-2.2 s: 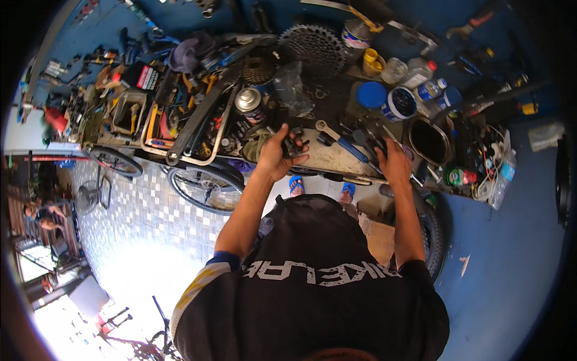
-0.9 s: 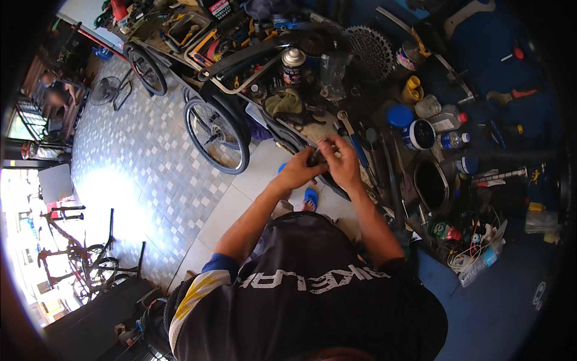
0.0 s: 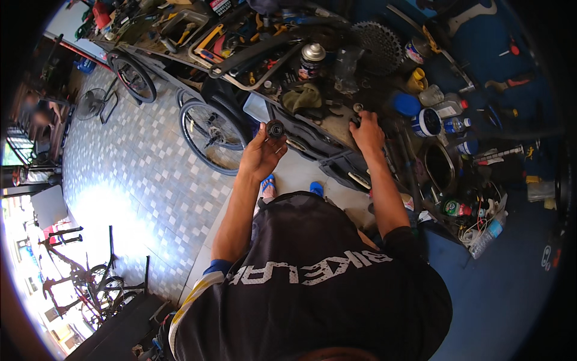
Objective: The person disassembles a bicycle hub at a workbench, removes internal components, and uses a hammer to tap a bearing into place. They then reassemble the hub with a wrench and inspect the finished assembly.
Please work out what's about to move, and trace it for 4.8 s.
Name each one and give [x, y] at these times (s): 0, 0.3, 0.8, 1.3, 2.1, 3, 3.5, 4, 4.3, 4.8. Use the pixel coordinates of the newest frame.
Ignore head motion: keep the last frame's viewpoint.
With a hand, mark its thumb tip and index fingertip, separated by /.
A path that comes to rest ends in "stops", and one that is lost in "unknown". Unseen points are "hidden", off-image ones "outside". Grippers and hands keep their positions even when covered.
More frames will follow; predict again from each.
black freehub body: [276, 130] [266, 119] [258, 112] [244, 118] [253, 109] [260, 109] [241, 116] [222, 143] [242, 141] [253, 174]
hollow metal socket: [356, 119] [301, 123] [270, 120] [237, 114] [253, 108] hidden hidden hidden hidden hidden
thin metal punch rod: hidden hidden hidden hidden hidden [279, 127] [263, 132] [273, 111] [264, 131] [263, 145]
black-handled hammer: [397, 153] [397, 153] [397, 153] [397, 153] [397, 153] [397, 153] [397, 153] [397, 153] [397, 153] [402, 143]
left hand: [259, 124]/[274, 124] [252, 113]/[267, 110] [242, 104]/[260, 97] [220, 103]/[243, 98] [230, 98]/[259, 95] [250, 96]/[263, 97] [238, 97]/[244, 102] [249, 142]/[234, 136] [262, 146]/[258, 134] [270, 174]/[269, 167]
right hand: [351, 123]/[361, 112] [296, 133]/[300, 112] [258, 130]/[267, 104] [228, 126]/[235, 100] [241, 133]/[265, 82] [269, 122]/[277, 117] [257, 125]/[261, 109] [278, 108]/[273, 94] [250, 131]/[250, 121] [396, 138]/[406, 129]

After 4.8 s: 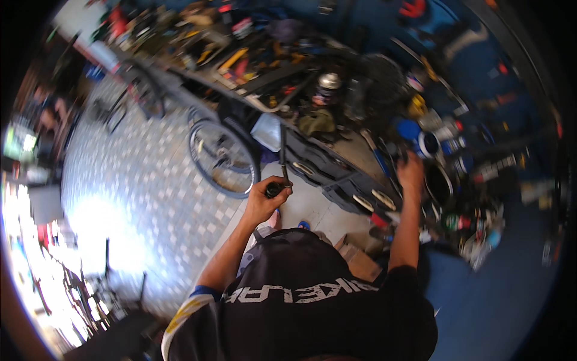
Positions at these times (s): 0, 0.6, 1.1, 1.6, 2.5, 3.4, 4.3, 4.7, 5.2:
black freehub body: [273, 190] [259, 222] [213, 250] [158, 300] [127, 248] [165, 218] [171, 217] [169, 223] [169, 222]
hollow metal socket: hidden hidden hidden hidden hidden [173, 236] [171, 222] hidden hidden
thin metal punch rod: [284, 162] [263, 205] [211, 234] [145, 296] [120, 235] hidden hidden hidden hidden
black-handled hammer: [406, 164] [416, 161] [259, 229] [140, 298] [120, 232] [166, 215] [172, 216] [165, 220] [166, 220]
left hand: [290, 189]/[289, 183] [273, 218]/[269, 215] [222, 245]/[218, 239] [161, 296]/[155, 293] [129, 246]/[124, 243] [173, 234]/[170, 232] [173, 221]/[168, 219] stops
right hand: [400, 160]/[409, 151] [409, 156]/[415, 149] [246, 220]/[241, 204] [146, 301]/[141, 291] [119, 240]/[123, 235] [163, 218]/[167, 216] [169, 218]/[173, 215] [168, 223]/[170, 218] [168, 223]/[170, 217]

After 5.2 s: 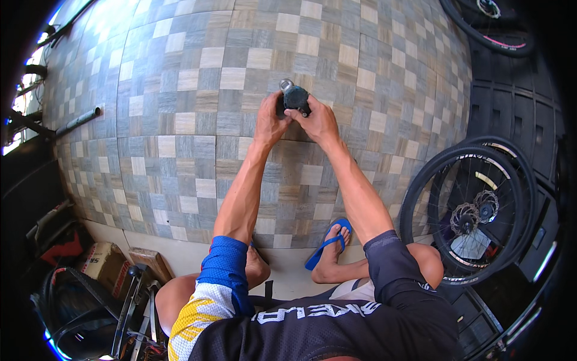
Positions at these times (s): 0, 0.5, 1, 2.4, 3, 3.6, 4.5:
black-handled hammer: [298, 104] [304, 99] [321, 113] [303, 104] [338, 114] [301, 98] [316, 100]
left hand: [291, 111]/[283, 92] [291, 113]/[284, 91] [294, 113]/[283, 91] [294, 98]/[293, 100] [300, 91]/[292, 95] stops
right hand: [286, 111]/[301, 105] [290, 111]/[300, 102] [301, 106]/[301, 90] [276, 91]/[287, 91] [317, 108]/[328, 100] [290, 101]/[297, 93] [300, 93]/[308, 89]

